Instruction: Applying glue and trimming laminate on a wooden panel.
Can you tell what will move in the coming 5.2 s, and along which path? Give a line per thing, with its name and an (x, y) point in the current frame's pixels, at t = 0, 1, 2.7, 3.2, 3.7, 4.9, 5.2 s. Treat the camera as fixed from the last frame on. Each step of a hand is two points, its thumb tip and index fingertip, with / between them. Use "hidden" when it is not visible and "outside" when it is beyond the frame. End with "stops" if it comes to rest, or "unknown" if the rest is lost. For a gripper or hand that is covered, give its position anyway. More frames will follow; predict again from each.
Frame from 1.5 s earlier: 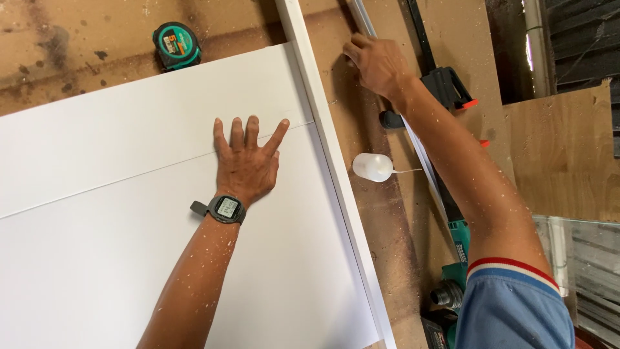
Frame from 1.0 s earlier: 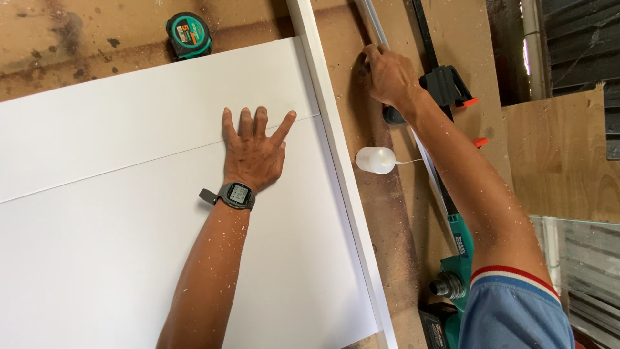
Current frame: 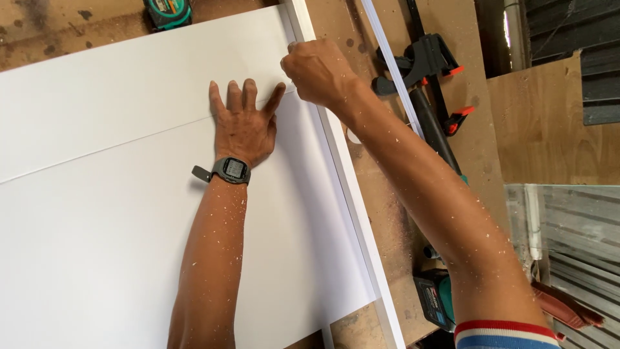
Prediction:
small metal blade: (292, 47) hidden hidden hidden hidden (313, 178) (314, 178)

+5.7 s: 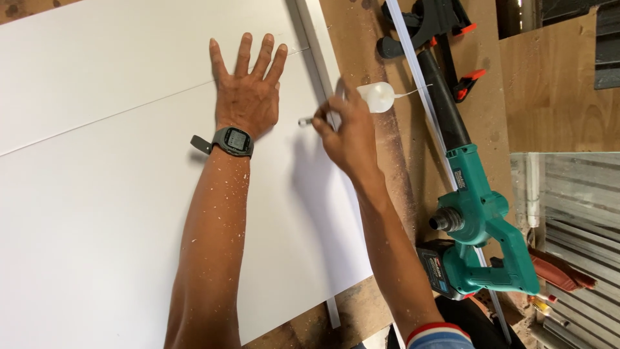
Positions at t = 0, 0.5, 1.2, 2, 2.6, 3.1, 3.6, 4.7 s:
small metal blade: (307, 122) hidden hidden (365, 185) (373, 172) stops
left hand: (271, 86)/(282, 48) (275, 83)/(284, 47) (274, 86)/(283, 46) (277, 81)/(287, 44) (281, 81)/(294, 43) (282, 81)/(295, 43) (285, 76)/(296, 39) (280, 74)/(291, 36)
right hand: (312, 124)/(319, 122) (315, 45)/(303, 34) (308, 48)/(300, 41) (377, 195)/(376, 193) (394, 180)/(395, 175) (300, 171)/(310, 139) (289, 127)/(305, 88) (281, 119)/(299, 86)

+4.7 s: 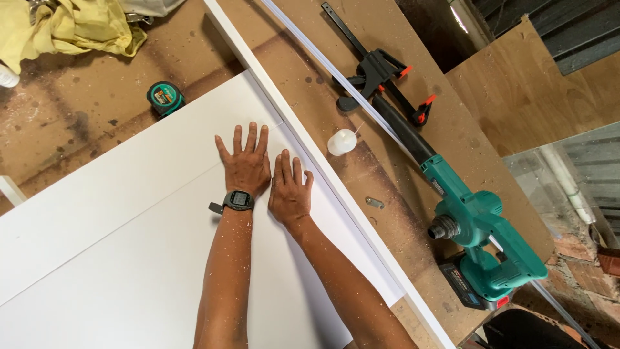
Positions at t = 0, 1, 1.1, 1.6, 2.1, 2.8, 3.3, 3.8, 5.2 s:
left hand: (265, 154)/(264, 127) (264, 156)/(262, 129) (263, 156)/(262, 129) (263, 157)/(262, 131) (264, 158)/(263, 132) (272, 164)/(263, 138) (269, 163)/(263, 137) (268, 163)/(262, 137) (259, 168)/(261, 141)
right hand: (276, 186)/(281, 158) (275, 186)/(279, 159) (275, 186)/(279, 159) (275, 188)/(279, 161) (277, 189)/(280, 161) (274, 192)/(279, 167) (275, 190)/(279, 167) (274, 190)/(279, 167) (338, 221)/(339, 200)

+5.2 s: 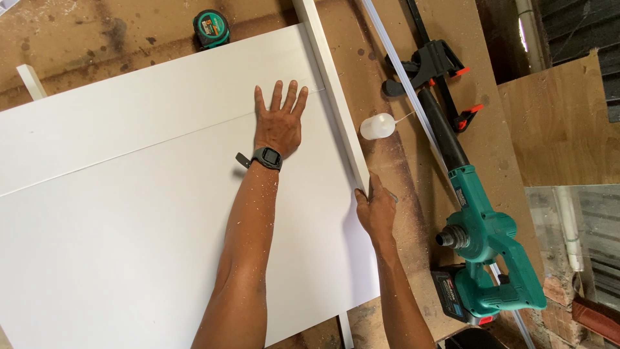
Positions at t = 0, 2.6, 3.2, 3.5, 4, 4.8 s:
translucent glue bottle with thin nozzle: (378, 126) outside (43, 324) (33, 326) (31, 306) (39, 298)
left hand: (294, 118)/(304, 90) outside outside/(28, 248) (30, 210)/(60, 205) (20, 217)/(39, 222) (6, 223)/(21, 229)
right hand: (358, 192)/(365, 172) outside (23, 334)/(46, 314) (12, 339)/(38, 316) (10, 317)/(41, 293) (10, 311)/(55, 284)

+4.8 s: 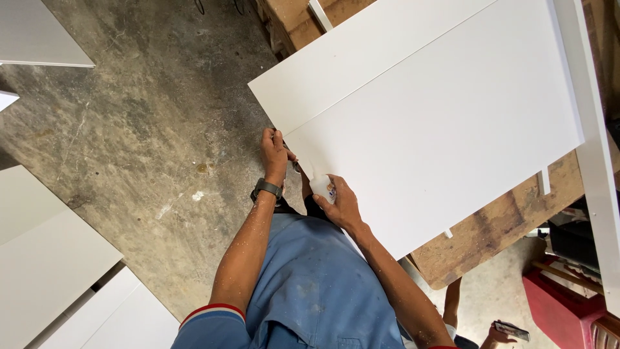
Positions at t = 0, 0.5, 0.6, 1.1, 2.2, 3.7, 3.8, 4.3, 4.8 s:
translucent glue bottle with thin nozzle: (323, 187) (316, 186) (316, 185) (317, 187) (315, 188) (325, 188) (328, 186) (376, 166) (415, 155)
right hand: (313, 197)/(327, 176) (308, 195)/(322, 175) (308, 194)/(321, 175) (309, 193)/(322, 177) (310, 191)/(319, 182) (324, 187)/(325, 181) (326, 187)/(327, 180) (366, 173)/(387, 157) (405, 153)/(433, 156)

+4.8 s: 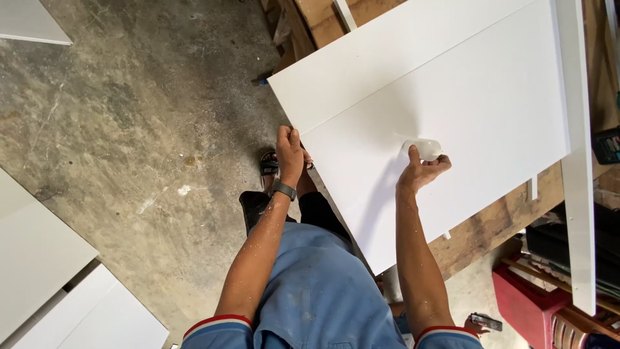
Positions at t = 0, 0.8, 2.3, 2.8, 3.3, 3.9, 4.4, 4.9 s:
translucent glue bottle with thin nozzle: (422, 150) (436, 152) (436, 152) (436, 152) (436, 152) (436, 152) (436, 152) hidden
left hand: (295, 129)/(298, 135) (296, 130)/(297, 136) (302, 135)/(301, 140) (301, 138)/(299, 143) (302, 136)/(301, 139) (300, 137)/(306, 138) (246, 160)/(258, 158) (231, 179)/(230, 175)
right hand: (413, 148)/(440, 152) (369, 181)/(405, 175) (341, 193)/(343, 162) (339, 193)/(345, 163) (339, 196)/(342, 162) (338, 199)/(343, 164) (287, 204)/(278, 183) (313, 131)/(318, 112)

